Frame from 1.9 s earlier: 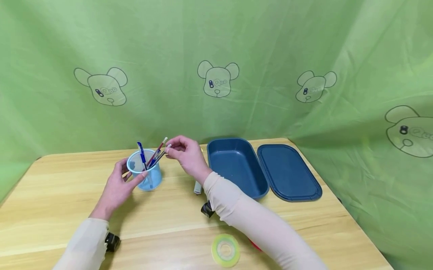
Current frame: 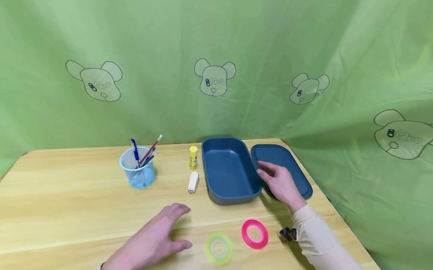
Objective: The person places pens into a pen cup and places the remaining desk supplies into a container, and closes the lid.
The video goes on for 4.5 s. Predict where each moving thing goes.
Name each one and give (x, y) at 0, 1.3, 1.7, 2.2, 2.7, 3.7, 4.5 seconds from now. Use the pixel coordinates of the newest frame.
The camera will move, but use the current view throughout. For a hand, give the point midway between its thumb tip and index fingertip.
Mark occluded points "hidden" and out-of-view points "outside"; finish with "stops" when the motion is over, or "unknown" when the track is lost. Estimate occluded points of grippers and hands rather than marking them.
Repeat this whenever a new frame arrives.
green tape roll: (219, 248) (222, 250) (222, 250) (222, 248) (225, 241) (225, 201) (229, 171)
left hand: (202, 224) (232, 252) (230, 252) (232, 250) (234, 240) (234, 200) (238, 171)

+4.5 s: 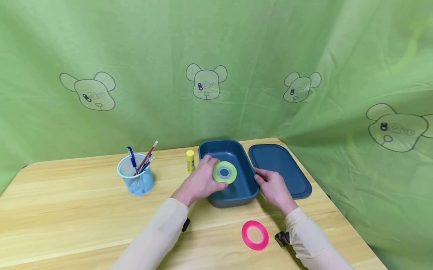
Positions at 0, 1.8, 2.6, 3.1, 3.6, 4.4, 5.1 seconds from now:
left hand: (234, 172) (236, 165) (237, 173) (251, 194) (263, 222) (263, 233) (263, 234)

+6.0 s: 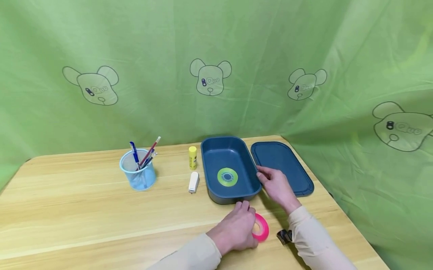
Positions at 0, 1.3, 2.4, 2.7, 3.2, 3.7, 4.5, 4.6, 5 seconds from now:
pink tape roll: (257, 227) (241, 193) (222, 157) (220, 153) (222, 151) (220, 153) (216, 162) stops
left hand: (264, 227) (251, 194) (231, 158) (230, 154) (231, 151) (229, 152) (232, 153) (230, 153) (214, 160)

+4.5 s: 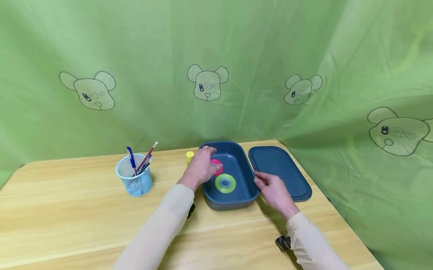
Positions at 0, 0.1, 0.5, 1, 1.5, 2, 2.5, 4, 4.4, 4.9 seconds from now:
small white stapler: (191, 187) (191, 187) (191, 187) (191, 187) (191, 187) (191, 187) (191, 186) (205, 165) (210, 168) (214, 170)
left hand: (230, 157) (228, 158) (212, 165) (203, 180) (201, 182) (204, 184) (203, 185) (217, 164) (223, 168) (226, 170)

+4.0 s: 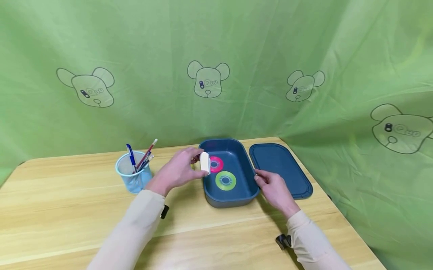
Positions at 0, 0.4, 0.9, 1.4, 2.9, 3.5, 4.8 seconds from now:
small white stapler: (205, 163) (211, 166) (214, 168) (214, 172) (210, 176) stops
left hand: (217, 162) (223, 166) (226, 168) (227, 165) (199, 149) (201, 157) (200, 159)

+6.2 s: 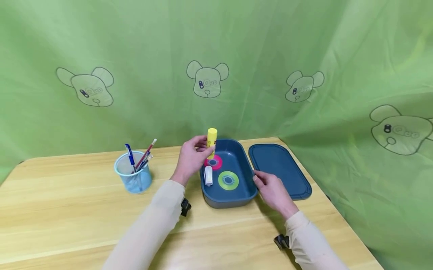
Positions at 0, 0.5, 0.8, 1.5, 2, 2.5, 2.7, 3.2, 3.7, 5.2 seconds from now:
yellow glue stick: (211, 143) (228, 145) (232, 145) (231, 157) (225, 161) stops
left hand: (223, 142) (239, 144) (244, 143) (241, 145) (237, 148) (222, 149) (213, 154) (212, 165) stops
right hand: (264, 172) (264, 172) (264, 172) (264, 173) (265, 173) (264, 173) (264, 173) (264, 172) (279, 163) (310, 168)

